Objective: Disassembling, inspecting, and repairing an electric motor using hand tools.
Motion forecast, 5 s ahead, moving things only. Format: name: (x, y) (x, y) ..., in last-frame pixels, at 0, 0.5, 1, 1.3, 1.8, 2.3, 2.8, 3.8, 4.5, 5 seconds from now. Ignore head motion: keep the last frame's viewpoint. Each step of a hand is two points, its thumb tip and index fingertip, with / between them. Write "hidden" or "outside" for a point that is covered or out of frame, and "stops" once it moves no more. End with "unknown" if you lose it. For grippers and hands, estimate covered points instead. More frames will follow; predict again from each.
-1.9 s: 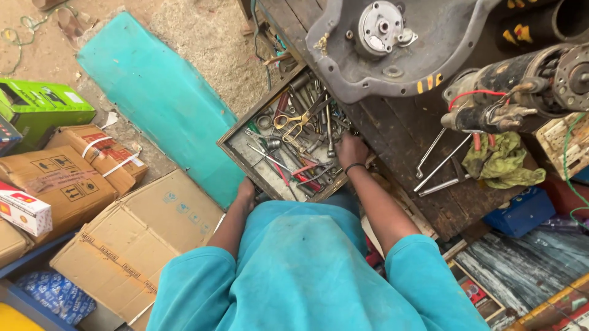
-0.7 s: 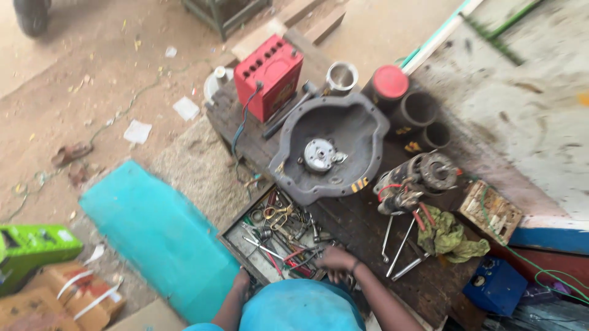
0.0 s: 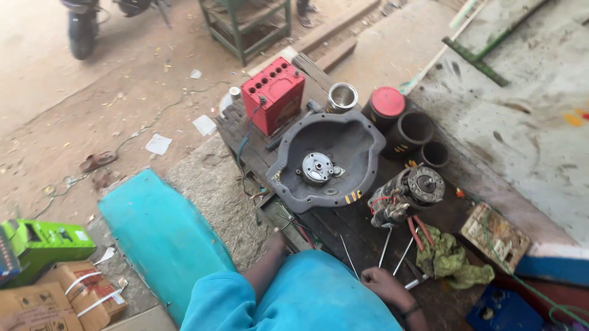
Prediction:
wooden tool drawer: (283, 222) (296, 223) stops
thin screwdriver: (351, 260) (375, 253) (415, 243) (444, 236) (446, 223) (441, 224) (429, 222) hidden hidden hidden
left hand: (278, 227)/(282, 240) (324, 234)/(320, 233) (398, 251)/(397, 248) (443, 242)/(436, 237) (449, 196)/(471, 181) (445, 196)/(460, 186) (446, 194)/(458, 186) (446, 194)/(459, 184) (444, 191)/(443, 184) (446, 196)/(438, 188)
right hand: (361, 286)/(369, 289) (389, 285)/(395, 283) (401, 281)/(402, 270) (440, 247)/(430, 249) (449, 235)/(438, 241) (443, 233)/(424, 236) (428, 226)/(416, 233) (452, 213)/(469, 192) (447, 209)/(457, 188) (445, 214)/(457, 195)

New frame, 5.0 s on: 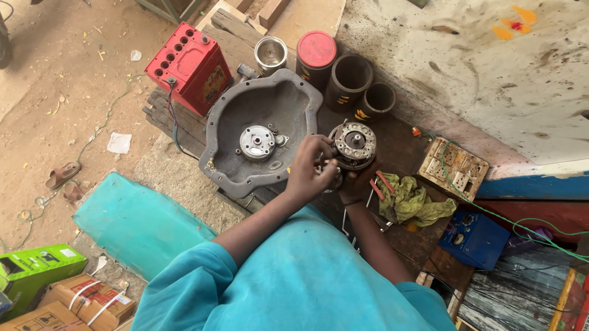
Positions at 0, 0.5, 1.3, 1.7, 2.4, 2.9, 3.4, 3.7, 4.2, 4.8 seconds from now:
thin screwdriver: hidden hidden (359, 189) (371, 163) (395, 116) (376, 193) (357, 194) (352, 194) (348, 190) hidden
starter motor with armature and solenoid: (351, 150) (351, 150) (351, 150) (350, 143) (348, 153) (335, 161) (336, 153) (343, 149) stops
round brush holder plate: (355, 141) (355, 141) (355, 141) (354, 133) (352, 144) (342, 154) (343, 146) (348, 146) stops
cylindrical motor field housing: (353, 151) (353, 151) (353, 151) (351, 143) (348, 155) (334, 162) (335, 156) (344, 158) stops
left hand: (337, 162)/(329, 153) (331, 169)/(348, 139) (350, 170)/(340, 125) (353, 165)/(339, 133) (332, 141)/(338, 126) (350, 88)/(348, 110) (345, 100)/(354, 101) (328, 170)/(332, 149) (330, 177)/(334, 162) (340, 173)/(336, 163)
right hand: (352, 175)/(373, 146) (352, 179)/(377, 160) (360, 199)/(350, 218) (383, 216)/(366, 227) (381, 129)/(357, 129) (361, 195)/(360, 172) (355, 209)/(346, 205) (355, 205)/(340, 205) (346, 193)/(328, 195) (353, 186)/(365, 155)

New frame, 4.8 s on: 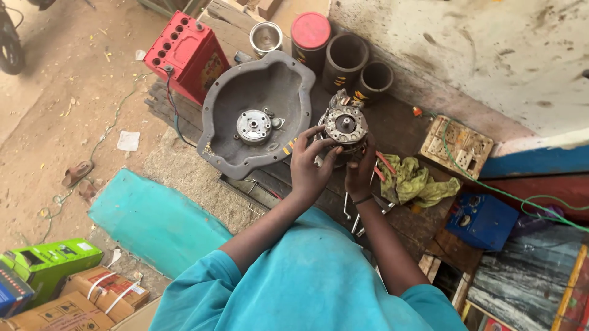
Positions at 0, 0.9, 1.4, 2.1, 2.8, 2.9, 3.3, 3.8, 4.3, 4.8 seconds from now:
thin screwdriver: hidden hidden hidden hidden (382, 141) (381, 143) (388, 142) (369, 132) (376, 121) (374, 170)
round brush holder plate: (346, 124) (347, 121) (346, 125) (345, 134) (335, 129) (335, 129) (334, 129) (335, 128) (339, 118) (294, 147)
left hand: (338, 151)/(334, 141) (347, 159)/(336, 151) (341, 148)/(325, 137) (330, 141)/(325, 131) (323, 138)/(319, 129) (322, 137)/(319, 130) (321, 135)/(318, 131) (321, 128)/(316, 131) (325, 122)/(318, 126) (275, 150)/(276, 147)
right hand: (352, 165)/(365, 134) (347, 156)/(361, 131) (380, 171)/(381, 161) (344, 153)/(363, 123) (336, 154)/(359, 118) (336, 155)/(359, 120) (336, 155)/(357, 120) (327, 152)/(349, 113) (331, 153)/(355, 104) (358, 141)/(362, 128)

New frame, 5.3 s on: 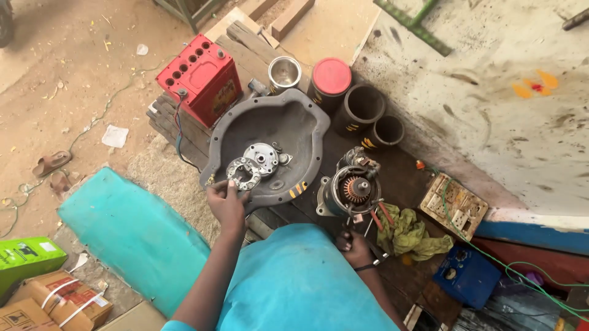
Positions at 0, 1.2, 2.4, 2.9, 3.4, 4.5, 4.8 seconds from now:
round brush holder plate: (243, 174) (257, 157) (263, 148) (268, 146) (270, 150) (251, 150) (251, 150)
cylindrical motor field housing: (351, 191) (351, 191) (351, 191) (351, 191) (351, 191) (353, 172) (354, 169)
left hand: (231, 179)/(227, 180) (242, 164)/(241, 159) (248, 162)/(252, 154) (254, 161)/(254, 156) (256, 162)/(254, 157) (338, 149)/(353, 146) (340, 143)/(355, 141)

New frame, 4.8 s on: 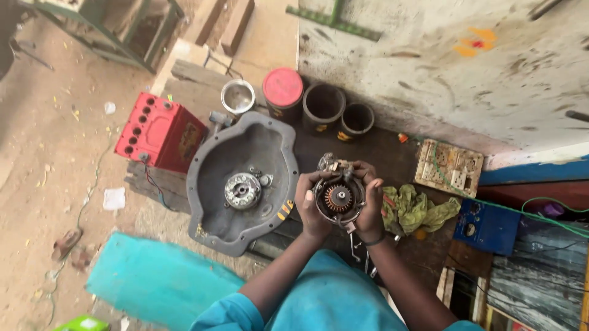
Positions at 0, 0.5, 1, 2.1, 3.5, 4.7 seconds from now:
cylindrical motor field housing: (339, 198) (344, 202) (350, 231) (256, 176) (257, 159) (262, 160)
left hand: (309, 193)/(327, 176) (311, 194)/(334, 176) (311, 262)/(330, 210) (204, 180)/(228, 161) (256, 191)/(244, 179) (348, 228)/(334, 192)
right hand: (382, 181)/(351, 170) (399, 190)/(359, 171) (439, 252)/(369, 192) (266, 148)/(253, 155) (338, 225)/(349, 215) (344, 233)/(341, 194)

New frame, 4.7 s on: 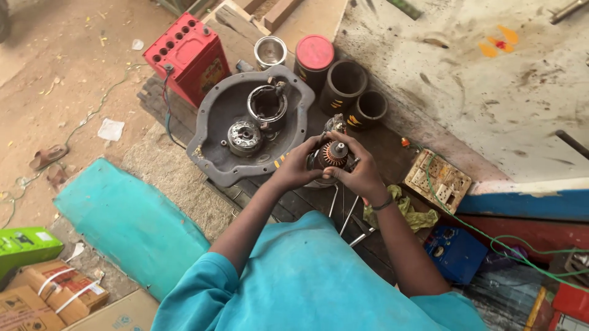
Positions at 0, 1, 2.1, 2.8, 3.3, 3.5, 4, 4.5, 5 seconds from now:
starter motor with armature and solenoid: (334, 154) (330, 160) (345, 143) (350, 142) (330, 157) (328, 159) (324, 163) (319, 164) (328, 143)
left hand: (329, 176)/(326, 138) (322, 189)/(316, 145) (329, 177)/(313, 136) (331, 174)/(318, 133) (320, 187)/(304, 147) (319, 189)/(304, 145) (327, 182)/(305, 144) (319, 173)/(312, 140) (250, 171)/(255, 161)
right hand: (325, 169)/(333, 132) (317, 177)/(327, 143) (342, 148)/(351, 127) (348, 143)/(354, 128) (307, 163)/(333, 142) (304, 168)/(333, 151) (338, 113)/(324, 115) (341, 119)/(324, 130) (302, 144)/(318, 127)

